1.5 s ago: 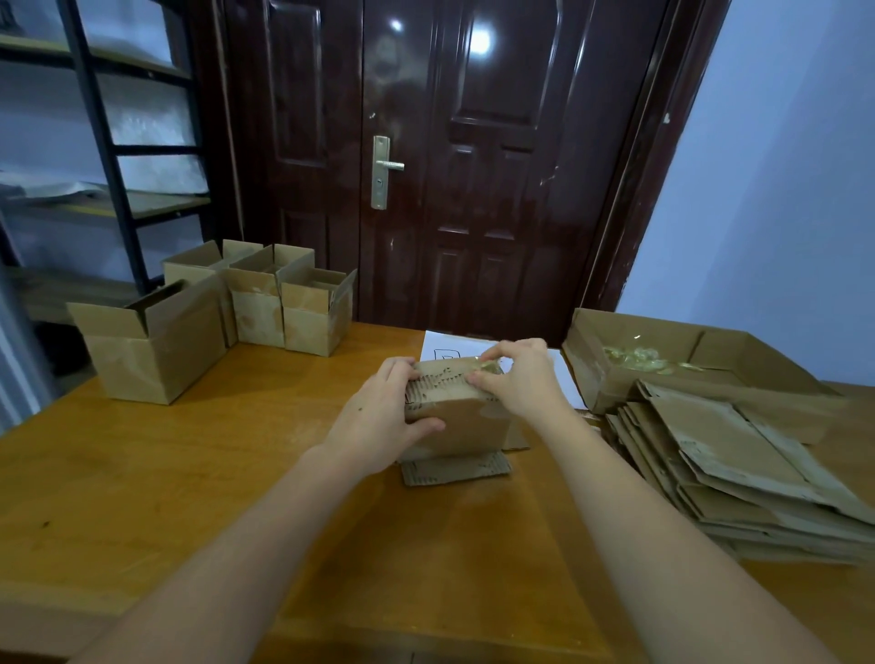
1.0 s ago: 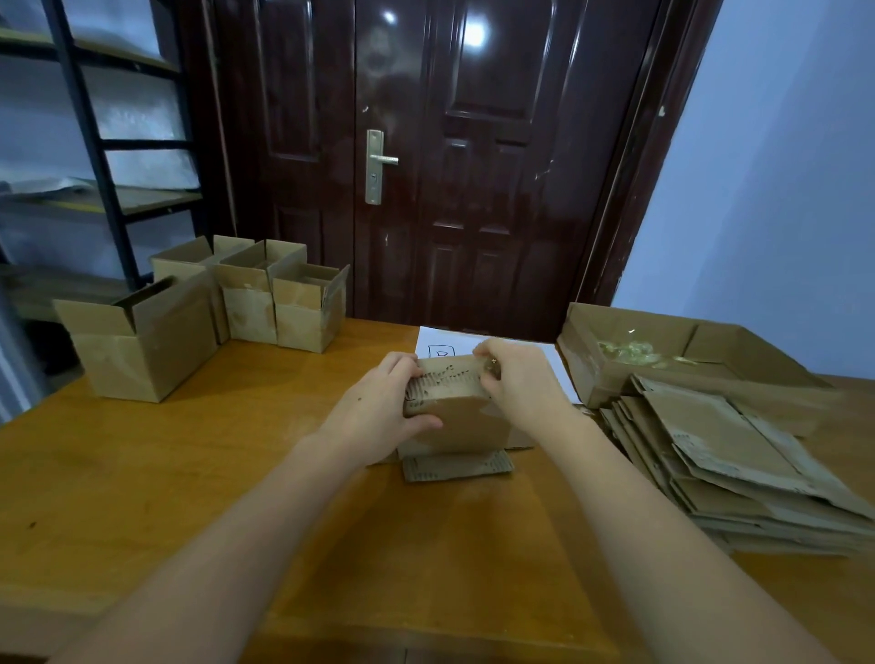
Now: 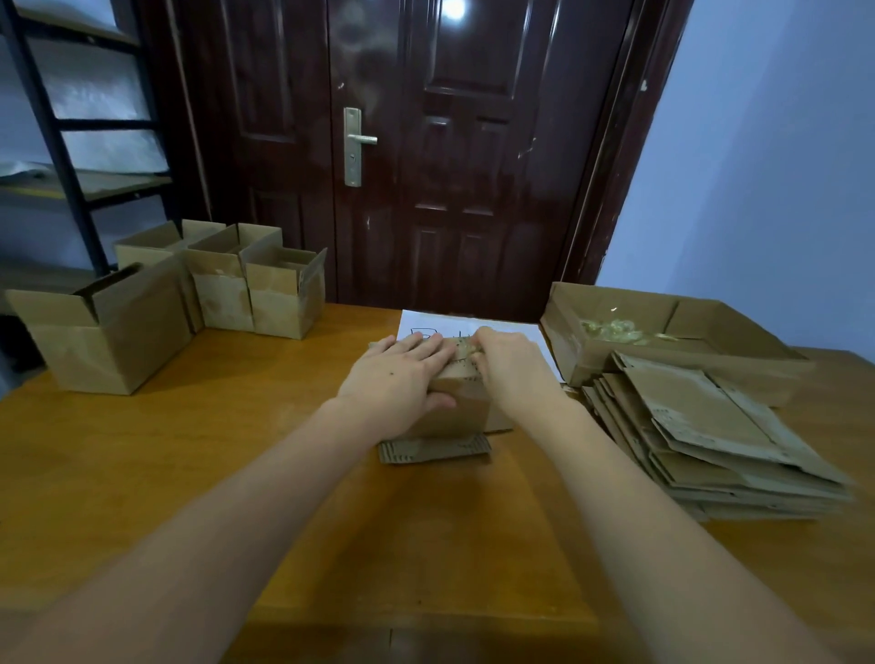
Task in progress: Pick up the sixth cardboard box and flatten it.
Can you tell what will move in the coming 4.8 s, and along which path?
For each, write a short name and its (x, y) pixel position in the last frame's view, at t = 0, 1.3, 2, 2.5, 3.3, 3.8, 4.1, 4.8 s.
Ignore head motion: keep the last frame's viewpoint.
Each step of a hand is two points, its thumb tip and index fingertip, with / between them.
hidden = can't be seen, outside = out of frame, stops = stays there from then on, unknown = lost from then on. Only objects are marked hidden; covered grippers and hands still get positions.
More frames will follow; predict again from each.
small printed cardboard box: (448, 401) (448, 401) (453, 404) (444, 398) (424, 400) stops
crumpled strip of clear tape: (472, 350) (482, 350) (482, 364) (492, 355) (488, 363) (498, 356) (595, 309) (599, 327)
left hand: (459, 391)/(455, 333) (457, 394)/(458, 339) (451, 399)/(463, 348) (471, 415)/(450, 380) (423, 419)/(434, 362) (423, 419)/(432, 362) (429, 417)/(435, 359) (431, 418)/(435, 358)
right hand: (475, 352)/(477, 352) (491, 355)/(500, 356) (473, 359)/(492, 366) (493, 367)/(480, 351) (484, 380)/(484, 355) (492, 361)/(495, 355) (600, 306)/(618, 280) (625, 334)/(616, 335)

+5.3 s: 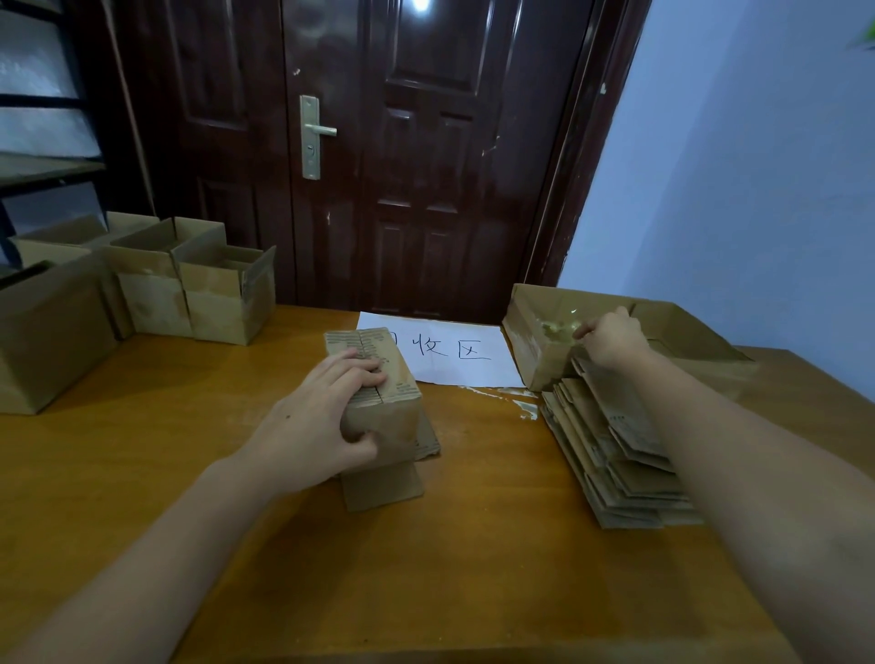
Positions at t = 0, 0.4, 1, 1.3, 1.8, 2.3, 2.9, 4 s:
small printed cardboard box: (379, 411) (380, 411) (380, 411) (379, 411) (389, 411) (377, 433) (387, 430) (377, 413)
left hand: (384, 431)/(388, 366) (384, 432)/(389, 368) (383, 431)/(389, 367) (384, 432)/(388, 366) (392, 431)/(390, 360) (376, 405)/(396, 357) (385, 409)/(387, 356) (387, 427)/(372, 342)
right hand: (595, 335)/(578, 338) (602, 334)/(597, 336) (606, 333)/(594, 338) (614, 337)/(606, 303) (464, 365)/(443, 322) (394, 431)/(389, 369) (410, 408)/(399, 359) (385, 430)/(389, 360)

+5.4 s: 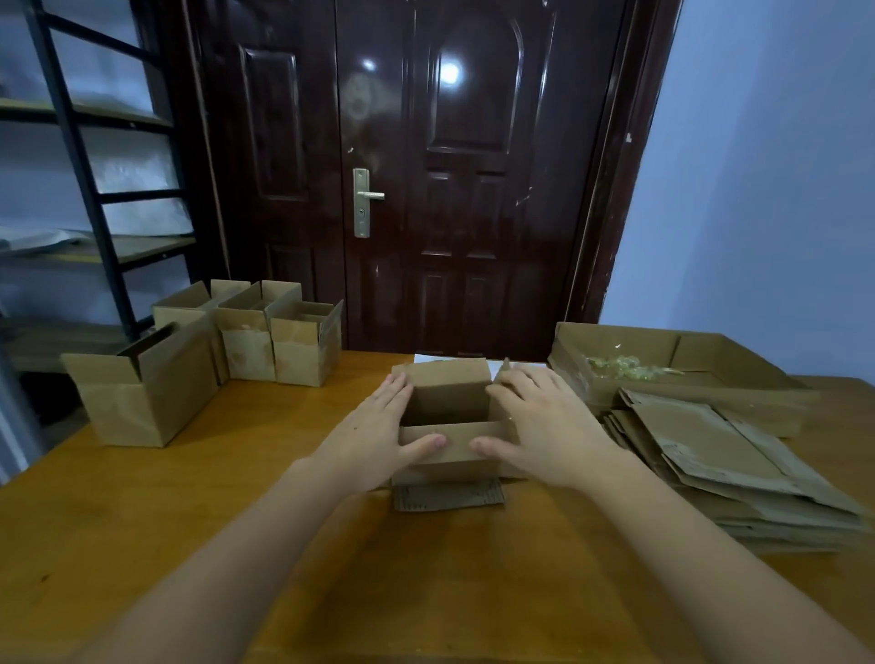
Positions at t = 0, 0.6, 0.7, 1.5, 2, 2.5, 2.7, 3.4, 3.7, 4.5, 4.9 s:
small printed cardboard box: (448, 433) (451, 428) (455, 433) (474, 438) (470, 453) (470, 496) (467, 496) (592, 409) (800, 381) (773, 459) (748, 457)
left hand: (445, 430)/(414, 373) (459, 444)/(399, 390) (466, 463)/(432, 404) (464, 485)/(503, 420) (436, 421)/(400, 410) (457, 500)/(428, 446) (453, 497)/(432, 459) (541, 417)/(519, 353) (713, 377)/(687, 344) (701, 486)/(697, 446) (718, 495)/(686, 450)
right hand: (471, 437)/(487, 382) (471, 430)/(488, 391) (463, 428)/(476, 393) (501, 396)/(531, 354) (507, 398)/(506, 380) (475, 484)/(485, 440) (463, 485)/(475, 446) (581, 401)/(586, 370) (771, 396)/(770, 390) (725, 465)/(744, 449) (707, 466)/(723, 448)

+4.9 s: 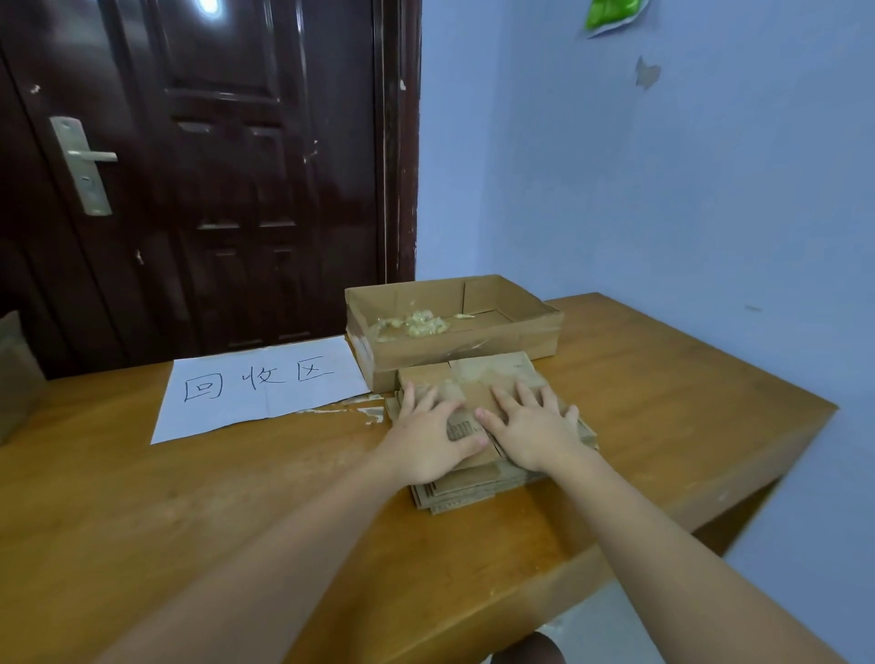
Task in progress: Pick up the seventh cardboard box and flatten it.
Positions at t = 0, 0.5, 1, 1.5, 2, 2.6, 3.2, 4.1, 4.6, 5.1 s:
small printed cardboard box: (479, 404) (470, 410) (465, 392) stops
taped brown cardboard box: outside outside outside outside outside outside (61, 456) (70, 498) (67, 476) (91, 449)
left hand: (486, 433)/(464, 396) (474, 436)/(451, 397) (194, 447)/(173, 396) outside outside outside (121, 496)/(21, 425) (86, 502)/(38, 416) (14, 516)/outside (62, 537)/outside
right hand: (478, 406)/(495, 383) (474, 403)/(488, 380) (265, 406)/(252, 370) outside outside (67, 486)/(46, 473) (42, 489)/(120, 413) (123, 512)/(116, 416) (175, 462)/(237, 376) (169, 503)/(201, 393)

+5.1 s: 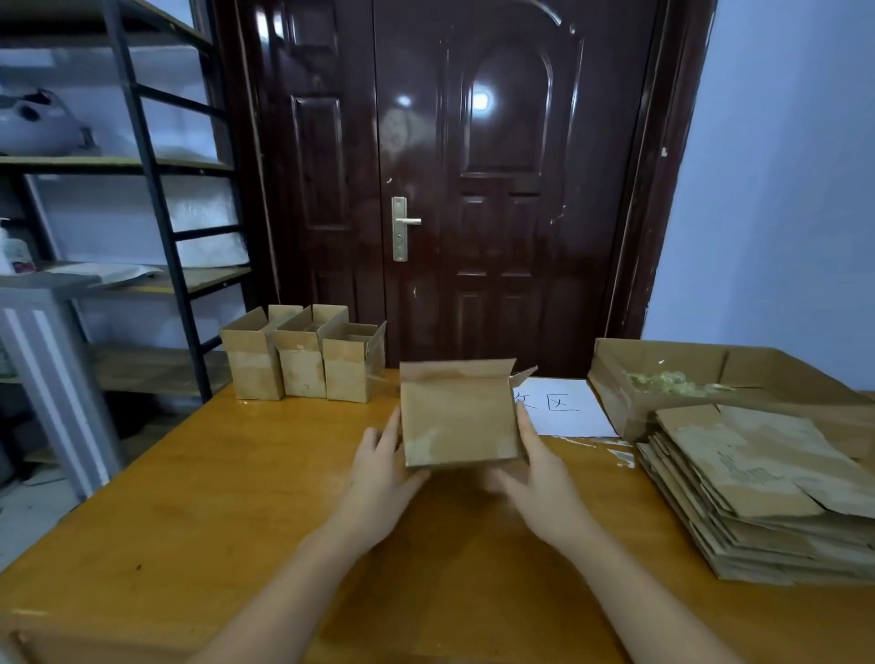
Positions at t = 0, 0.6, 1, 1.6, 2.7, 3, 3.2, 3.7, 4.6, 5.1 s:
taped brown cardboard box: (459, 416) (479, 458) (467, 475) (498, 488) (473, 488) (473, 486) (471, 484) (469, 473) (471, 464) (468, 462)
left hand: (431, 468)/(399, 396) (435, 398)/(429, 398) (451, 492)/(448, 440) (489, 531)/(499, 459) (515, 480)/(502, 459) (519, 517)/(501, 457) (517, 529)/(497, 452) (518, 501)/(495, 450) (504, 509)/(477, 438) (495, 488)/(474, 445)
right hand: (489, 470)/(519, 398) (502, 408)/(518, 379) (497, 418)/(492, 403) (528, 492)/(498, 460) (508, 515)/(509, 442) (509, 504)/(510, 442) (507, 494)/(506, 465) (507, 474)/(504, 473) (478, 487)/(476, 444) (483, 454)/(472, 445)

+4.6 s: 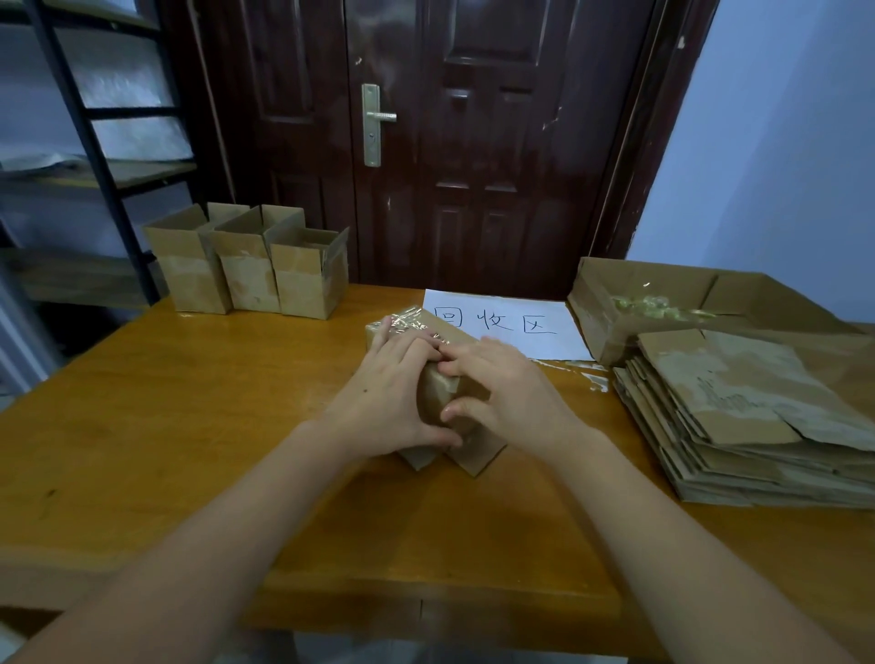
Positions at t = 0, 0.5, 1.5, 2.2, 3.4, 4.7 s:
left hand: (468, 434)/(444, 358) (460, 412)/(440, 366) (448, 435)/(428, 347) (435, 432)/(420, 347) (431, 428)/(416, 339) (445, 402)/(418, 331)
right hand: (441, 411)/(442, 365) (448, 376)/(437, 366) (457, 385)/(444, 334) (460, 386)/(461, 383) (412, 383)/(405, 355) (437, 374)/(425, 363)

